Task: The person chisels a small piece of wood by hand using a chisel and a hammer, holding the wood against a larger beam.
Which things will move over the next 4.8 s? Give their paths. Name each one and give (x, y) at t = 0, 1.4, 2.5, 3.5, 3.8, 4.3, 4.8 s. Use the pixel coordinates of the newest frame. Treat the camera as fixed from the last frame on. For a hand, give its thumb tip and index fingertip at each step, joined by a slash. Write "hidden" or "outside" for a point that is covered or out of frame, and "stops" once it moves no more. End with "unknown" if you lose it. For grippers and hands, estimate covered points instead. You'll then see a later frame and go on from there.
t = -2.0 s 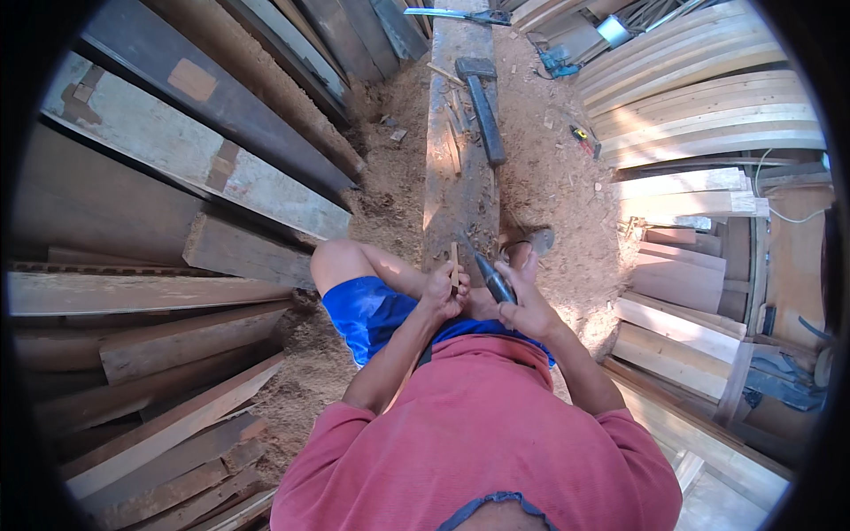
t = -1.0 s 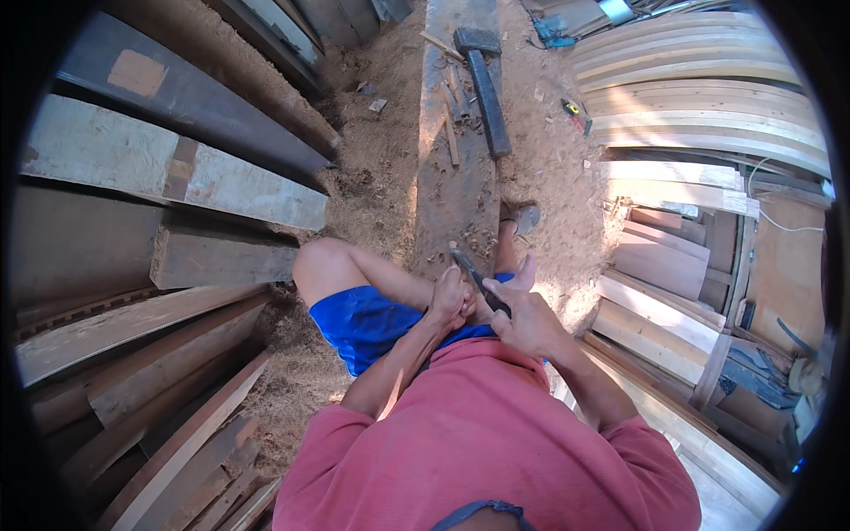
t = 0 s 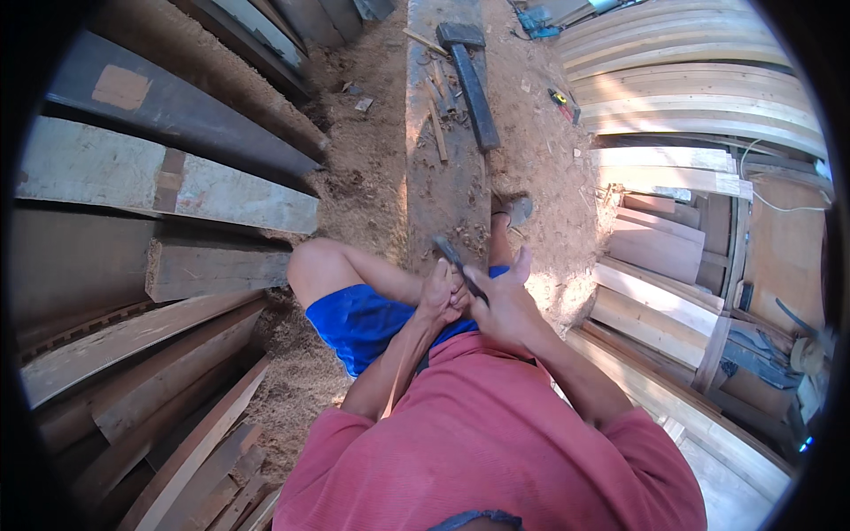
left hand: (441, 257)/(455, 273) (440, 255)/(452, 263) (446, 253)/(459, 262) (455, 257)/(457, 264) (454, 258)/(456, 268) (442, 246)/(450, 256) (443, 251)/(453, 259)
right hand: (478, 310)/(474, 278) (485, 309)/(480, 276) (499, 316)/(489, 277) (488, 304)/(485, 273) (476, 308)/(477, 282) (487, 313)/(487, 277) (470, 305)/(471, 273)

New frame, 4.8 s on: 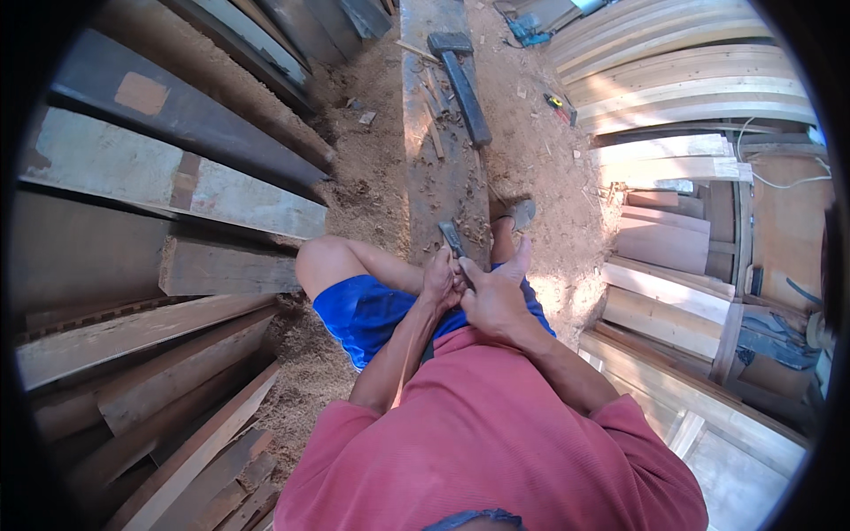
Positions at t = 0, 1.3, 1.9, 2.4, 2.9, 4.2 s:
dark-handled steel chisel: (460, 255) (459, 255) (464, 252) (465, 250) (470, 261) (515, 300)
small thin wooden stick: (448, 252) (446, 251) (447, 252) (448, 252) (446, 245) (441, 232)
left hand: (446, 247)/(456, 254) (441, 246)/(454, 253) (440, 244)/(451, 256) (443, 242)/(454, 252) (440, 243)/(452, 252) (422, 240)/(450, 255)
right hand: (471, 291)/(471, 261) (472, 282)/(469, 253) (477, 274)/(474, 245) (480, 278)/(477, 249) (488, 290)/(486, 263) (529, 268)/(503, 243)

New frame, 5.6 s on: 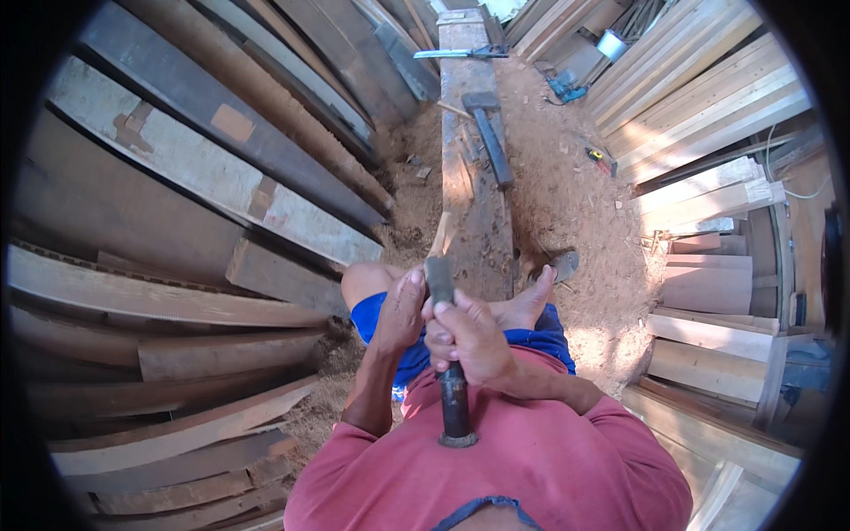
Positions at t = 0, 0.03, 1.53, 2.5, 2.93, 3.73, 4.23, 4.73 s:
dark-handled steel chisel: (448, 345) (456, 344) (506, 317) (476, 302) (438, 345) (445, 345) (492, 303) (452, 335)
small thin wooden stick: (436, 252) (433, 283) (418, 301) (405, 238) (422, 247) (440, 247) (455, 293) (433, 255)
left hand: (418, 271)/(438, 291) (421, 291)/(438, 310) (407, 315)/(423, 337) (387, 248)/(416, 255) (405, 255)/(426, 274) (423, 258)/(437, 271) (446, 309)/(450, 318) (420, 262)/(442, 275)
right hand: (439, 306)/(430, 313) (457, 303)/(447, 309) (506, 269)/(493, 273) (476, 266)/(463, 258) (426, 299)/(413, 303) (436, 297)/(425, 301) (475, 270)/(473, 265) (451, 276)/(440, 277)

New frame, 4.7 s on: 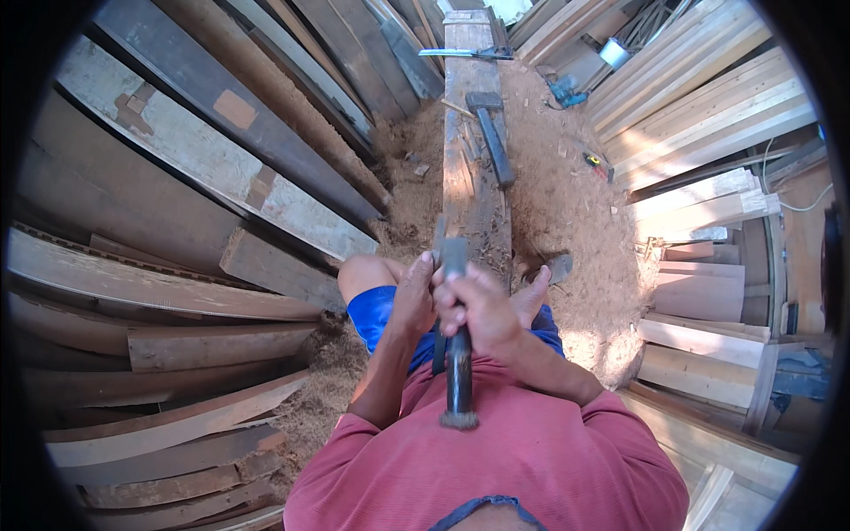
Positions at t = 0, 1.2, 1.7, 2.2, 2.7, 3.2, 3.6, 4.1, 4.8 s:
dark-handled steel chisel: (457, 329) (448, 344) (509, 323) (516, 298) (493, 297) (480, 292) (456, 340) (517, 312) (453, 343)
small thin wooden stick: (438, 250) (438, 243) (471, 339) (460, 280) (444, 233) (446, 224) (450, 244) (405, 292) (437, 241)
left hand: (425, 255)/(447, 269) (424, 253)/(436, 272) (458, 341)/(458, 357) (447, 283)/(443, 268) (455, 251)/(460, 231) (432, 232)/(451, 246) (428, 270)/(443, 275) (398, 298)/(414, 317) (417, 262)/(440, 280)
right hand: (458, 270)/(447, 271) (438, 296)/(428, 300) (510, 276)/(497, 276) (488, 267)/(494, 284) (490, 259)/(476, 263) (485, 243)/(469, 238) (448, 296)/(437, 299) (526, 256)/(515, 255) (443, 300)/(430, 307)

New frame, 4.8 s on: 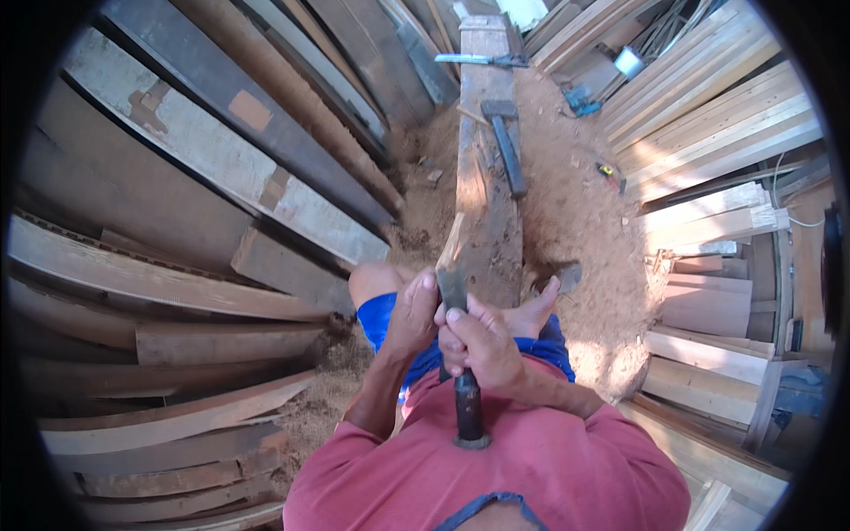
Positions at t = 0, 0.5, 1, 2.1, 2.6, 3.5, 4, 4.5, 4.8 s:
dark-handled steel chisel: (461, 353) (509, 303) (482, 302) (451, 344) (543, 346) (522, 342) (457, 355) (451, 346) (454, 358)
small thin wooden stick: (448, 252) (457, 290) (448, 252) (444, 239) (462, 344) (436, 319) (449, 255) (438, 242) (442, 259)
left hand: (428, 272)/(450, 291) (435, 299)/(452, 326) (436, 262)/(455, 279) (420, 250)/(439, 261) (443, 348)/(447, 357) (423, 331)/(432, 349) (429, 284)/(436, 302) (417, 255)/(436, 269) (420, 278)/(439, 287)
right hand: (452, 311)/(440, 317) (503, 262)/(491, 254) (491, 251)/(479, 248) (444, 289)/(435, 295) (551, 296)/(538, 304) (528, 299)/(514, 301) (455, 304)/(444, 311) (444, 288)/(436, 292) (443, 311)/(435, 319)

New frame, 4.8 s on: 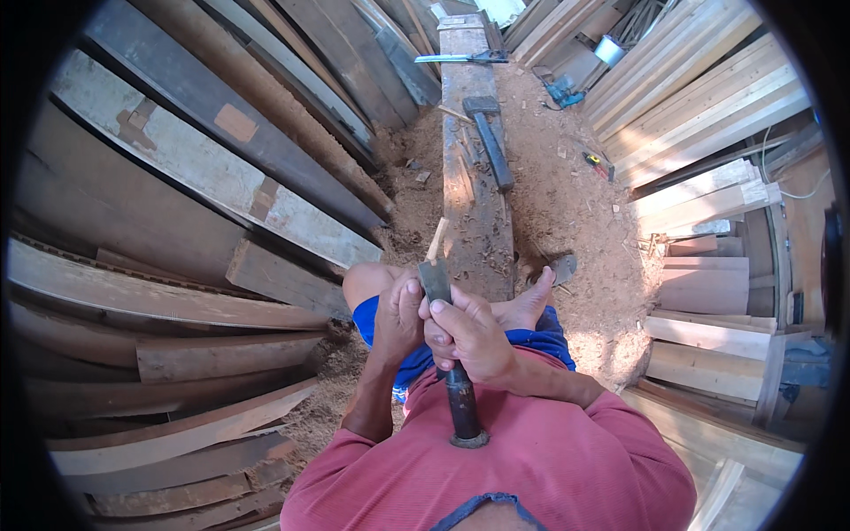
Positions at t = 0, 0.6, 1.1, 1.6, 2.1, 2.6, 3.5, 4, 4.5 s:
dark-handled steel chisel: (449, 352) (503, 291) (488, 293) (460, 349) (550, 312) (509, 277) (461, 323) (460, 349) (462, 332)
small thin wooden stick: (432, 255) (469, 277) (447, 267) (438, 257) (436, 325) (473, 271) (437, 242) (444, 255) (442, 240)
left hand: (411, 274)/(431, 283) (455, 289)/(461, 296) (437, 261)/(454, 276) (426, 275)/(441, 275) (437, 335)/(444, 348) (460, 286)/(476, 300) (427, 251)/(445, 256) (430, 275)/(448, 285) (429, 253)/(444, 261)
right hand: (435, 305)/(428, 314) (485, 254)/(480, 253) (502, 241)/(490, 238) (446, 300)/(436, 307) (555, 258)/(545, 259) (487, 244)/(484, 245) (457, 266)/(447, 268) (452, 298)/(442, 307) (454, 271)/(445, 280)

